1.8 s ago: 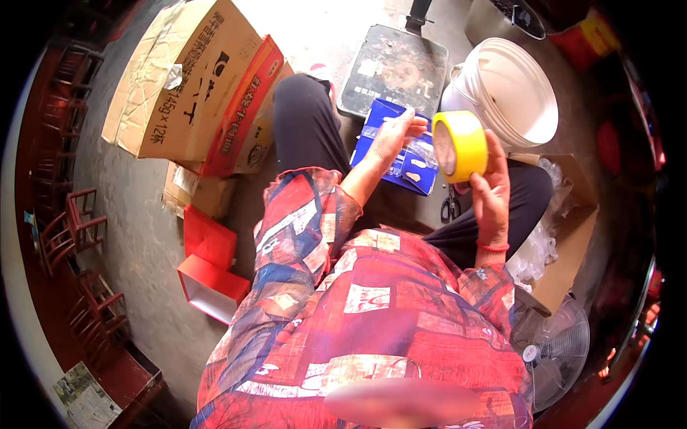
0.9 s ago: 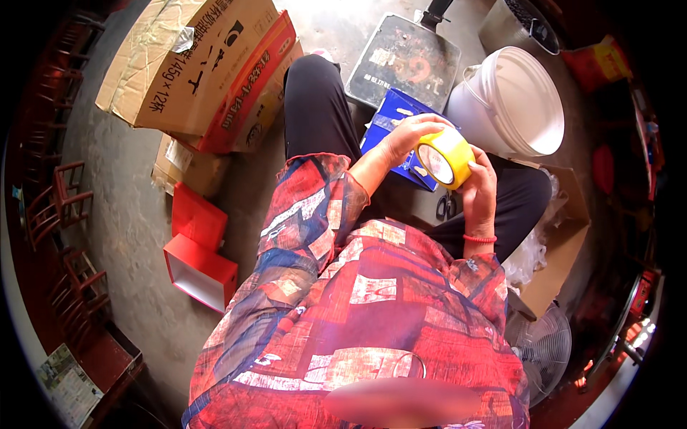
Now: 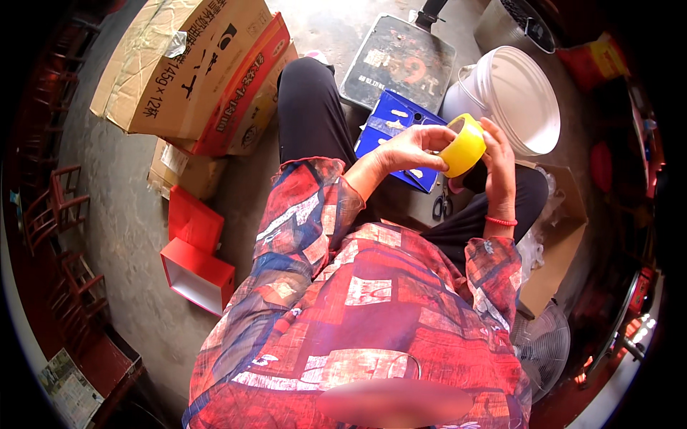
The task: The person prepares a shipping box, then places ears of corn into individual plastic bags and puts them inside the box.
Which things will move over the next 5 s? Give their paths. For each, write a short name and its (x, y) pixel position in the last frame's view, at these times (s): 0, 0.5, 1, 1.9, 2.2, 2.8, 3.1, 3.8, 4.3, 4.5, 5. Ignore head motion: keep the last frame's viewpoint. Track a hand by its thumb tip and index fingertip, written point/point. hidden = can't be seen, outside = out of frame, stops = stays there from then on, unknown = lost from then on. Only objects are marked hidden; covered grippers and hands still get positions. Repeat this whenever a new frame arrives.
yellow packing tape roll: (462, 146) (461, 139) (447, 147) (445, 148) (445, 147) (445, 138) stops
left hand: (448, 169)/(463, 144) (446, 167)/(456, 146) (447, 148)/(448, 143) (446, 155)/(446, 150) (445, 157)/(445, 151) (448, 154)/(449, 144) (445, 152)/(445, 143) (442, 148)/(443, 143) (441, 148)/(443, 144) (441, 144)/(442, 142) (443, 143)/(444, 141)
right hand: (486, 134)/(482, 121) (479, 143)/(485, 126) (464, 153)/(470, 131) (459, 152)/(466, 132) (457, 152)/(466, 132) (468, 151)/(462, 139) (462, 147)/(454, 139) (463, 148)/(454, 139) (460, 149)/(453, 140) (460, 149)/(453, 140) (454, 148)/(452, 139)

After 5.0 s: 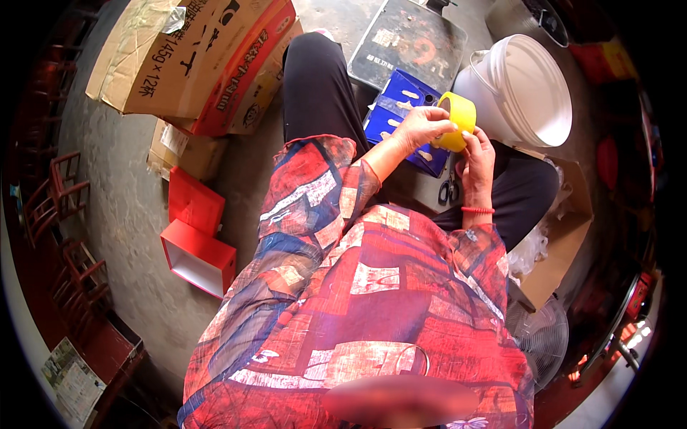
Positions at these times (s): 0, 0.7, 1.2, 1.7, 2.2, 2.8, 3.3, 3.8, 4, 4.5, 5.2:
yellow packing tape roll: (453, 121) (454, 118) (454, 118) (454, 116) (454, 116) (454, 117) (453, 116) (454, 116) (457, 116) (436, 92) (436, 100)
left hand: (454, 126)/(455, 125) (459, 133)/(460, 126) (456, 133)/(455, 124) (455, 135)/(457, 123) (454, 134)/(456, 122) (455, 132)/(457, 121) (456, 129)/(456, 120) (456, 130)/(456, 120) (457, 129)/(458, 117) (441, 87)/(440, 81) (448, 98)/(437, 89)
right hand: (465, 133)/(462, 124) (467, 133)/(465, 123) (465, 131)/(463, 121) (466, 130)/(463, 120) (463, 131)/(463, 120) (465, 128)/(463, 118) (473, 129)/(465, 118) (474, 130)/(466, 119) (479, 129)/(467, 119) (481, 126)/(477, 117) (448, 128)/(443, 117)

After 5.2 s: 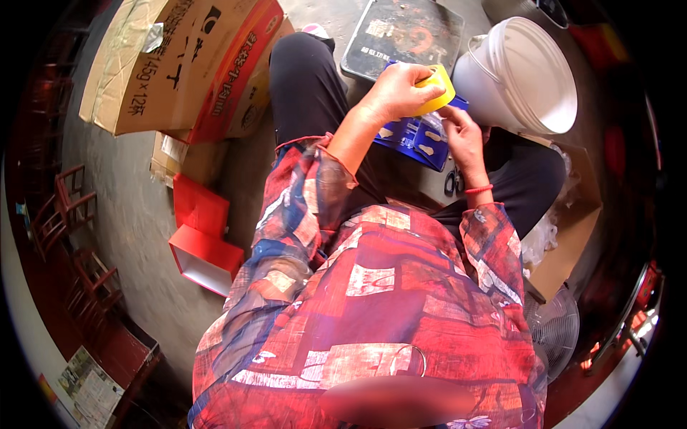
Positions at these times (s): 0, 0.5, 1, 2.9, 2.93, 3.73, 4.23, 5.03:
yellow packing tape roll: (432, 91) (421, 109) (432, 109) (443, 89) (443, 89) (443, 86) stops
left hand: (444, 89)/(433, 80) (429, 100)/(431, 101) (434, 100)/(437, 100) (446, 79)/(444, 89) stops
right hand: (448, 120)/(442, 109) (449, 104)/(435, 104) (454, 105)/(448, 109) (462, 93)/(449, 89) (462, 93)/(449, 89) (464, 94)/(451, 87) (468, 92)/(453, 87) (471, 91)/(453, 86)

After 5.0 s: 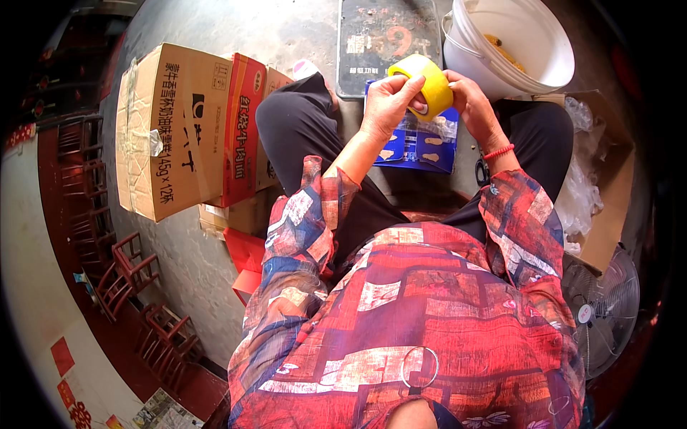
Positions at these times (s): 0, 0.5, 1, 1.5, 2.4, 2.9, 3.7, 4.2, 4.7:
yellow packing tape roll: (421, 87) (421, 86) (420, 84) (421, 84) (422, 81) (421, 95) (454, 120) (439, 118) (429, 117)
left hand: (421, 81)/(425, 90) (423, 81)/(427, 94) (425, 82)/(427, 94) (425, 81)/(426, 95) (441, 102)/(428, 80) (427, 90)/(422, 79) (467, 124)/(450, 110) (472, 127)/(446, 106) (454, 121)/(437, 111)
right hand: (452, 83)/(433, 85) (453, 83)/(438, 86) (453, 83)/(435, 84) (451, 85)/(433, 82) (452, 74)/(434, 72) (445, 70)/(441, 61) (481, 97)/(466, 106) (456, 104)/(445, 110) (450, 106)/(445, 111)

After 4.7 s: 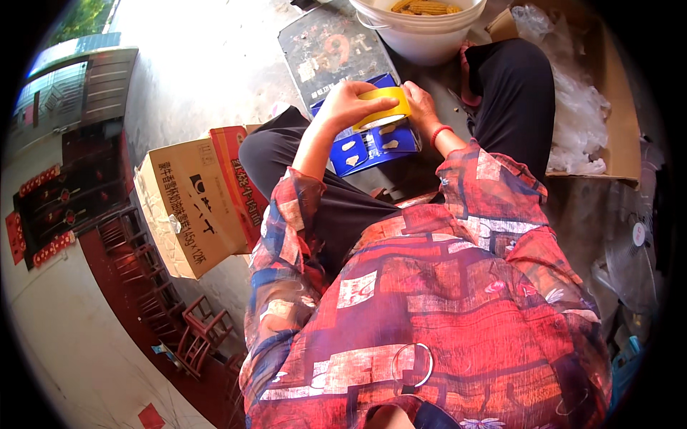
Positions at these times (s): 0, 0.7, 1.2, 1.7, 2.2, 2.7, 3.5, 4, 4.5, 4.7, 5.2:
yellow packing tape roll: (381, 108) (380, 112) (374, 113) (360, 118) (357, 121) (348, 123) (330, 129) (326, 131) (321, 132) (313, 138) (313, 145)
left hand: (391, 104)/(380, 101) (399, 104)/(375, 98) (395, 105)/(368, 100) (384, 110)/(361, 103) (380, 118)/(357, 111) (373, 122)/(346, 112) (347, 126)/(327, 118) (345, 132)/(325, 121) (336, 132)/(319, 121) (328, 141)/(312, 129) (325, 144)/(312, 135)
right hand: (401, 85)/(402, 92) (395, 85)/(400, 86) (389, 90)/(396, 71) (382, 104)/(367, 79) (383, 117)/(366, 84) (369, 111)/(362, 84) (352, 121)/(340, 97) (347, 124)/(335, 97) (345, 128)/(333, 108) (340, 133)/(326, 111) (336, 136)/(323, 117)

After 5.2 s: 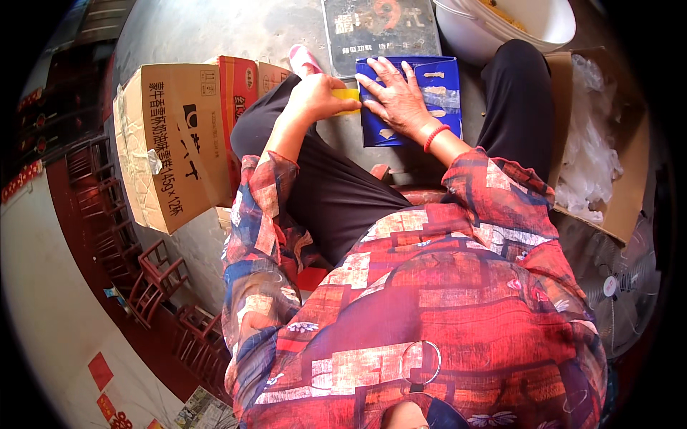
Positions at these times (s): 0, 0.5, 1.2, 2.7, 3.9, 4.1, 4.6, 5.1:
yellow packing tape roll: (341, 102) (340, 100) (369, 43) (478, 102) (474, 143) stops
left hand: (357, 105)/(341, 91) (347, 105)/(337, 93) (357, 71)/(357, 51) (390, 90)/(389, 56) (404, 98)/(391, 50) (396, 96)/(385, 49) (398, 90)/(384, 46) (393, 77)/(378, 44)
right hand: (369, 100)/(362, 76) (369, 102)/(359, 80) (403, 45)/(384, 36) (473, 92)/(480, 94) (430, 75)/(450, 42) (426, 92)/(446, 47) (441, 76)/(451, 48) (443, 73)/(448, 48)

